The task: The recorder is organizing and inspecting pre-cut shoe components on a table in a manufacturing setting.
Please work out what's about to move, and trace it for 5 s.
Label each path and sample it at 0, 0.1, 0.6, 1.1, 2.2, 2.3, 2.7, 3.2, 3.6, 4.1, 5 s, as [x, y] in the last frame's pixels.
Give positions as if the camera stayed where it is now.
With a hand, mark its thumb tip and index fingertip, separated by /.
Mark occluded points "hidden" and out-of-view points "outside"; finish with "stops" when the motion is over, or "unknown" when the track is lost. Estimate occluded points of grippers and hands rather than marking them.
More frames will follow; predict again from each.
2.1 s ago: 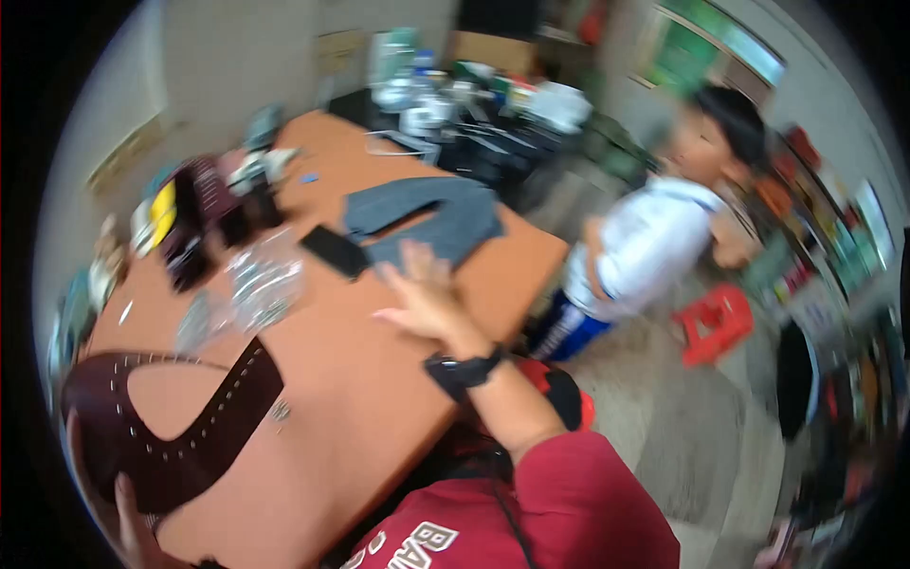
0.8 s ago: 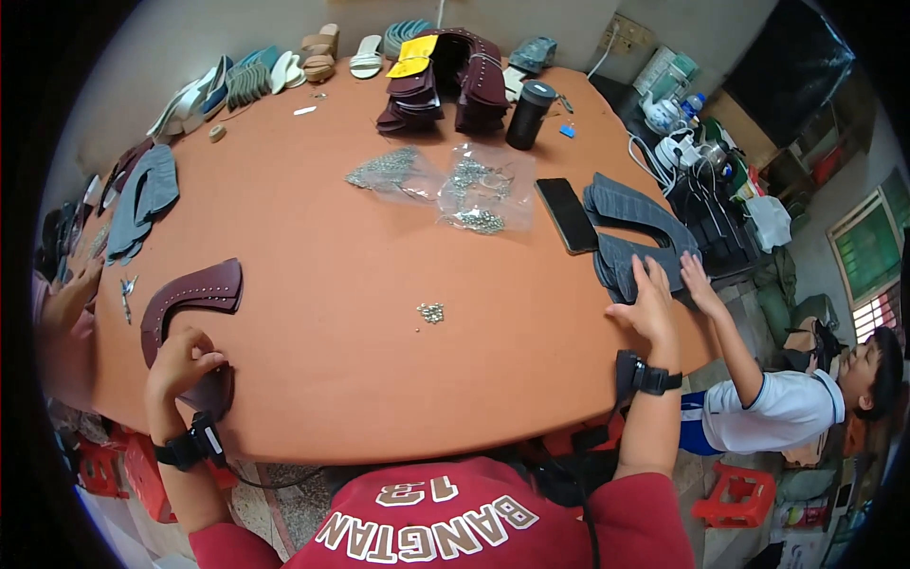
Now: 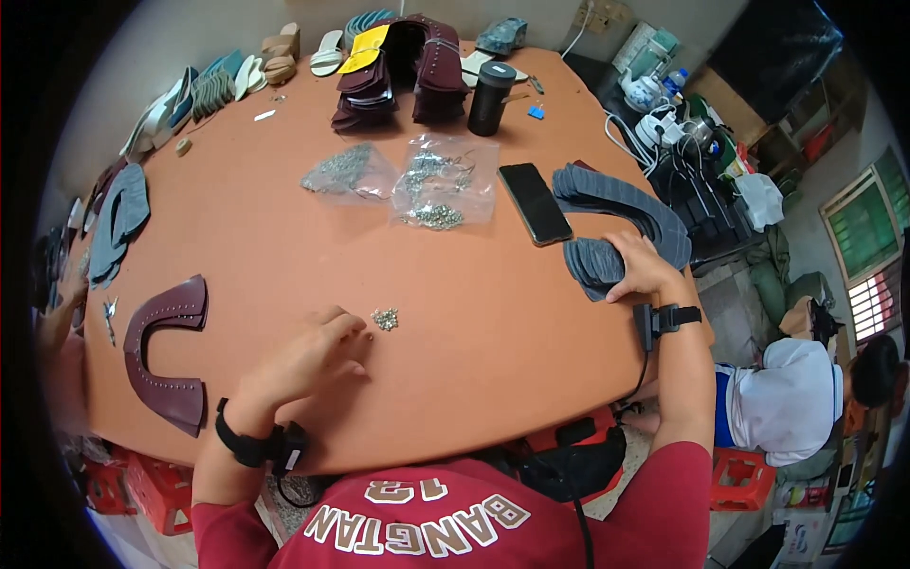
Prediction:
bunch of grey shoe uppers: [647, 249] [648, 250] [661, 254] [645, 245] [644, 234] [643, 234] [646, 231] [645, 226] [649, 227] [649, 224] [667, 214]
right hand: [610, 299]/[607, 237] [610, 302]/[608, 246] [607, 312]/[618, 265] [609, 267]/[627, 222] [618, 260]/[623, 226] [619, 260]/[623, 226] [624, 257]/[625, 225] [626, 252]/[625, 226] [629, 249]/[628, 222] [629, 248]/[628, 220] [651, 232]/[678, 208]

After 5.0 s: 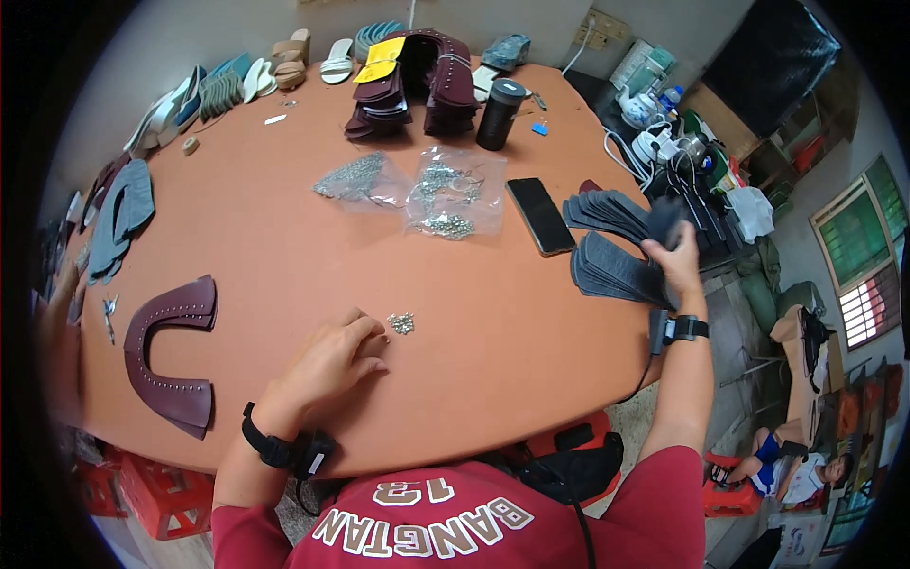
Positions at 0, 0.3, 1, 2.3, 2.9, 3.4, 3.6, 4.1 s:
bunch of grey shoe uppers: [665, 223] [789, 233] [313, 69] [142, 398] [262, 387] [289, 416] [292, 427] [315, 423]
left hand: [379, 368]/[377, 337] [366, 356]/[360, 326] [327, 448]/[117, 341] unknown
right hand: [650, 241]/[674, 219] [797, 212]/[788, 191] unknown

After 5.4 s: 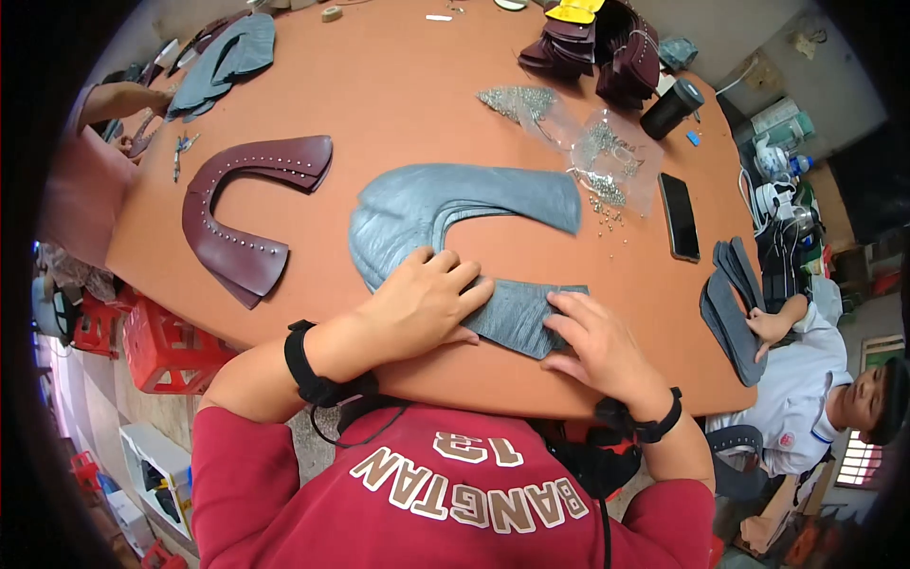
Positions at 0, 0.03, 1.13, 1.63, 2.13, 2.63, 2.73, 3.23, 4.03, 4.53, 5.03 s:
bunch of grey shoe uppers: [398, 220] [397, 222] [397, 231] [396, 230] [368, 260] stops
dark grey U-shaped shoe upper: hidden hidden [411, 199] [405, 197] [404, 198] [522, 177] [490, 184] [423, 230] [395, 225] [385, 219] [415, 192]
clear plastic film: hidden hidden hidden hidden [512, 262] [550, 69] [488, 83] [410, 198] [395, 194] [392, 194] [495, 107]
left hand: [469, 345]/[491, 285] [468, 346]/[487, 288] [520, 327]/[521, 316] [527, 303]/[519, 294] [510, 367]/[525, 315] [515, 385]/[525, 334] [512, 381]/[521, 334] [457, 305]/[454, 253] [461, 298]/[446, 235] [459, 301]/[436, 229] [461, 289]/[433, 221]
right hand: [550, 366]/[554, 319] [549, 366]/[555, 324] [558, 315]/[559, 311] [540, 315]/[536, 303] [524, 239]/[530, 243] [595, 9]/[582, 13] [558, 15]/[545, 18] [418, 223]/[426, 206] [427, 214]/[435, 203] [426, 196]/[441, 184] [542, 85]/[553, 90]

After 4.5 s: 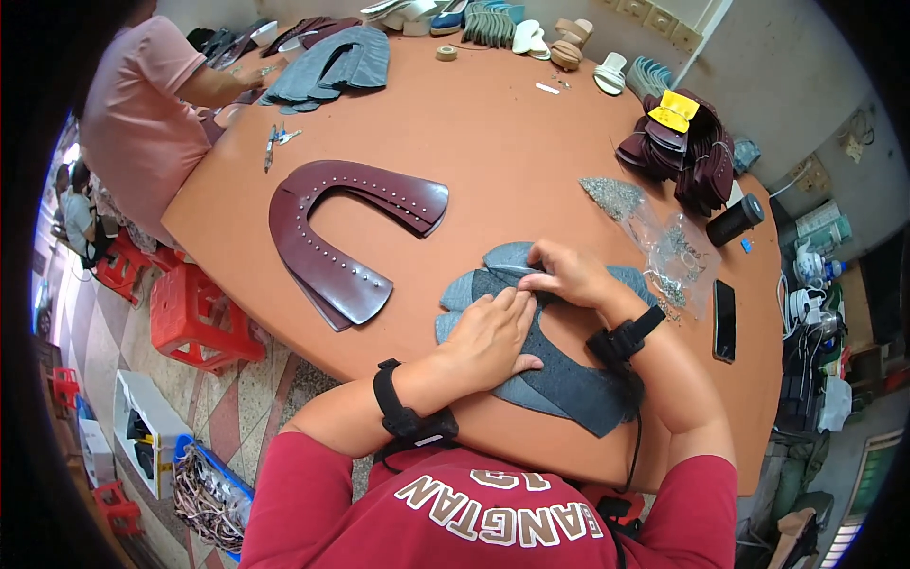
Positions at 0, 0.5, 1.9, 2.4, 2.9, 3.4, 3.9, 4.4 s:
dark grey U-shaped shoe upper: [495, 282] [529, 264] [512, 267] [480, 171] stops
clear plastic film: [515, 265] [623, 218] [747, 389] [761, 393] stops
left hand: [535, 366]/[529, 297] [538, 355]/[527, 289] [514, 334]/[532, 316] [506, 198]/[516, 188] [568, 410]/[588, 376] [572, 405]/[591, 378] [578, 394]/[583, 378] [572, 405]/[583, 380]
right hand: [526, 265]/[539, 257] [642, 188]/[649, 194] [779, 349]/[773, 357] [760, 318]/[757, 320] [621, 372]/[625, 359] [625, 390]/[625, 384] [625, 411]/[627, 405] [619, 389]/[621, 384]

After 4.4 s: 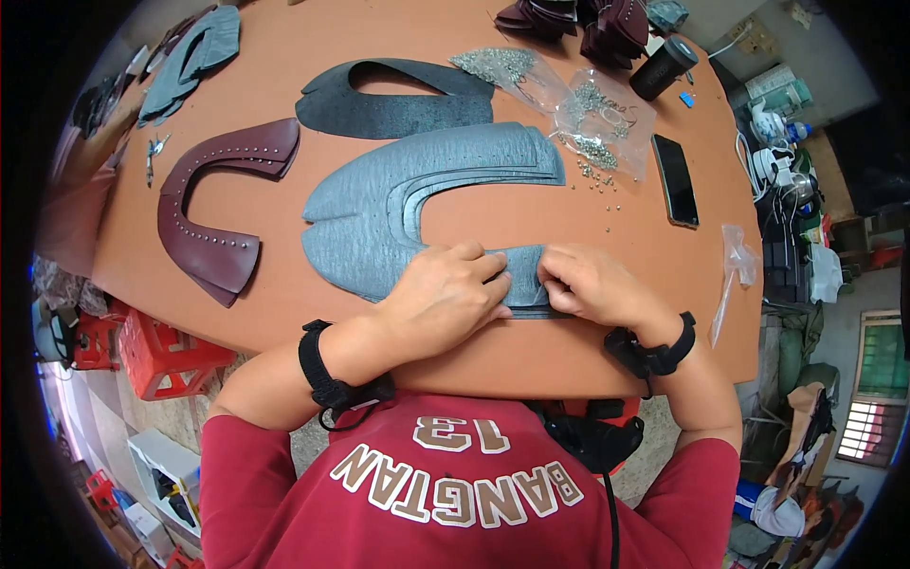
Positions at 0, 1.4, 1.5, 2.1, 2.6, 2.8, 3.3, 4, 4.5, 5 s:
dark grey U-shaped shoe upper: [353, 216] [364, 213] [360, 212] [429, 279] [364, 209] [341, 215] [340, 230] [345, 191] [343, 223] [364, 240]
clear plastic film: hidden [276, 184] [269, 182] [287, 126] [356, 94] [379, 83] [377, 160] [601, 91] [782, 176] [790, 224]
left hand: [496, 316]/[502, 283] [227, 155]/[221, 160] [216, 155]/[210, 160] [335, 207]/[320, 184] [436, 333]/[401, 257] [434, 299]/[395, 225] [441, 263]/[400, 222] [422, 260]/[379, 203] [426, 242]/[397, 176] [491, 144]/[468, 74]
right hand: [554, 284]/[554, 278] [557, 345]/[552, 306] [558, 345]/[552, 305] [372, 248]/[350, 212] [370, 125]/[372, 136] [389, 87]/[390, 108] [414, 173]/[393, 166] [627, 83]/[625, 68] [799, 182]/[796, 181] [788, 229]/[785, 249]

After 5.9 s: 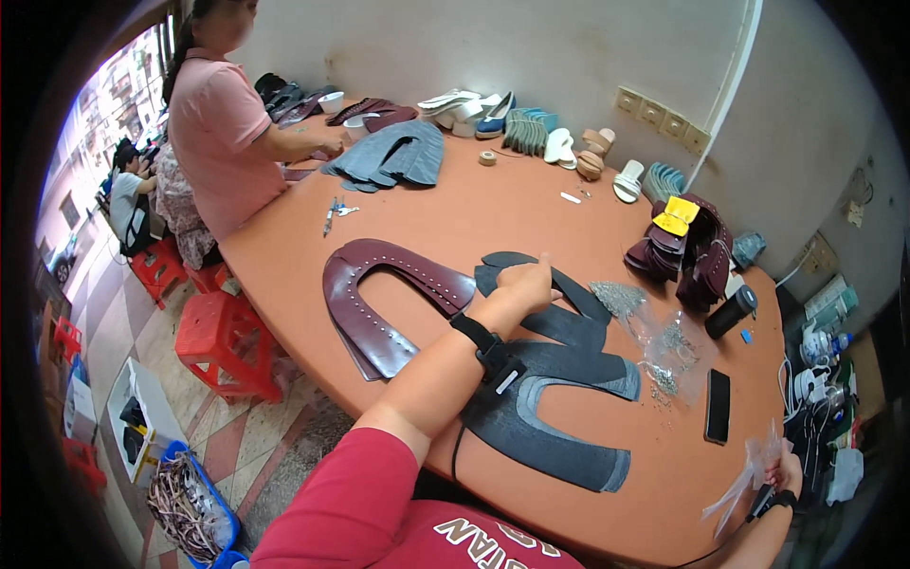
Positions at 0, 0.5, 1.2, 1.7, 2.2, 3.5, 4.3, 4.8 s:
left hand: [558, 297]/[541, 259] [531, 343]/[523, 310] [531, 393]/[533, 344] [406, 364]/[393, 333] [394, 383]/[383, 331] [397, 370]/[387, 333] [444, 326]/[453, 281] [457, 332]/[465, 291]
right hand: [785, 438]/[771, 469] [779, 437]/[781, 442] [766, 437]/[769, 431] [735, 426]/[742, 413] [688, 454]/[697, 431] [686, 466]/[691, 441] [658, 473]/[662, 440] [643, 475]/[647, 441]

